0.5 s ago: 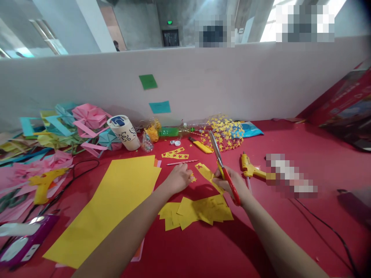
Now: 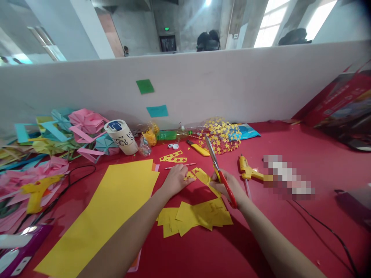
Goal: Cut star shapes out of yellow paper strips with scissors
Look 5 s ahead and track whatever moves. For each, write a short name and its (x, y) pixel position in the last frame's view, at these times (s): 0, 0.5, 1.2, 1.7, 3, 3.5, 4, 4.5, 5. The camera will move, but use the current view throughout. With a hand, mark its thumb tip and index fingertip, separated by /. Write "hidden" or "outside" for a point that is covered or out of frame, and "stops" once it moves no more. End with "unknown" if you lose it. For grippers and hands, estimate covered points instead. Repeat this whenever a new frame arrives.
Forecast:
red-handled scissors: (221, 173) (220, 172) (208, 176) (205, 186) (199, 195) stops
yellow paper strip with star outlines: (206, 178) (205, 177) (196, 192) (169, 175) (170, 179) stops
left hand: (193, 180)/(186, 178) (190, 178)/(190, 172) (195, 187)/(198, 183) (172, 173)/(170, 171) (173, 172)/(174, 175) stops

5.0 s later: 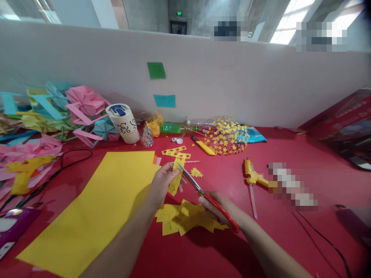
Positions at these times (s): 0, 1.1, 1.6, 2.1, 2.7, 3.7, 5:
yellow paper strip with star outlines: (176, 176) (174, 180) (174, 180) (173, 181) (180, 178) (180, 177) (175, 164)
left hand: (179, 169)/(179, 172) (176, 171)/(175, 177) (176, 171)/(175, 176) (176, 172)/(175, 177) (177, 170)/(174, 180) (177, 170)/(176, 178) (167, 161)/(171, 165)
right hand: (197, 199)/(208, 210) (197, 201)/(205, 214) (197, 201)/(207, 214) (196, 202)/(207, 213) (195, 200)/(202, 218) (191, 201)/(202, 216) (202, 191)/(204, 209)

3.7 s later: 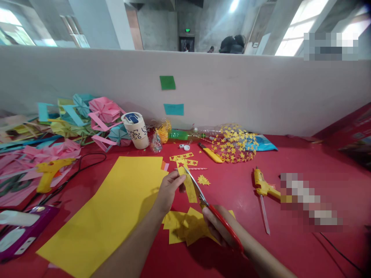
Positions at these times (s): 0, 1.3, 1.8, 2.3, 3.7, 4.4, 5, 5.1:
red-handled scissors: (208, 205) (213, 198) (209, 205) (210, 205) (211, 206) (208, 206) stops
yellow paper strip with star outlines: (188, 183) (183, 170) (174, 174) (174, 174) (174, 173) (175, 178) stops
left hand: (185, 176)/(184, 184) (175, 167)/(179, 171) (181, 172)/(185, 181) (181, 173)/(184, 182) (181, 175)/(182, 183) (182, 174)/(184, 185) (185, 177)/(186, 191) (184, 177)/(186, 193)
right hand: (199, 209)/(210, 226) (210, 199)/(212, 219) (202, 207)/(212, 224) (202, 209)/(213, 222) (202, 211)/(215, 222) (202, 207)/(210, 226) (201, 208)/(206, 228) (200, 207)/(205, 229)

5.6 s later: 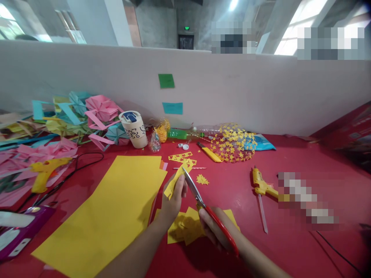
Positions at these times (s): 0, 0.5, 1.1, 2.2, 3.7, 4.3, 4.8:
yellow paper strip with star outlines: (177, 178) (172, 172) (173, 169) (174, 170) (175, 165) stops
left hand: (182, 176)/(185, 191) (178, 172)/(183, 179) (176, 172)/(179, 177) (178, 173)/(181, 180) stops
right hand: (197, 207)/(206, 228) (198, 206)/(209, 221) (198, 212)/(210, 224) (201, 205)/(212, 222) stops

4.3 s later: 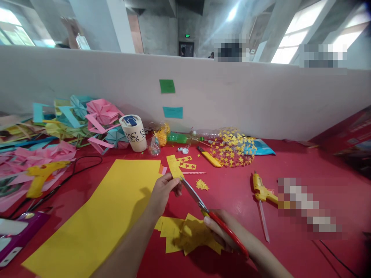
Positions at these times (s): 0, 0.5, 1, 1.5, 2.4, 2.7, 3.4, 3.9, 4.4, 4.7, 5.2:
yellow paper strip with star outlines: (175, 169) (175, 169) (176, 170) (175, 169) (173, 177) (173, 177) (175, 177) (175, 169) (178, 170) (182, 166) (184, 168)
left hand: (179, 179)/(180, 185) (179, 179)/(179, 185) (179, 179)/(179, 184) (179, 180)/(179, 186) (181, 181)/(182, 193) (181, 181)/(182, 193) (181, 181)/(182, 193) (178, 178)/(179, 183) (178, 179)/(178, 185) (180, 179)/(180, 187) (179, 179)/(176, 185)

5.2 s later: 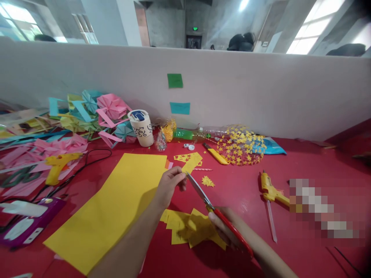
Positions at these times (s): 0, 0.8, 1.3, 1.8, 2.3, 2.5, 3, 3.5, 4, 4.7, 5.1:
yellow paper strip with star outlines: (191, 164) (193, 165) (195, 167) (194, 167) (186, 163) (186, 163) (186, 164) (187, 165) (190, 166) (195, 172) (197, 178)

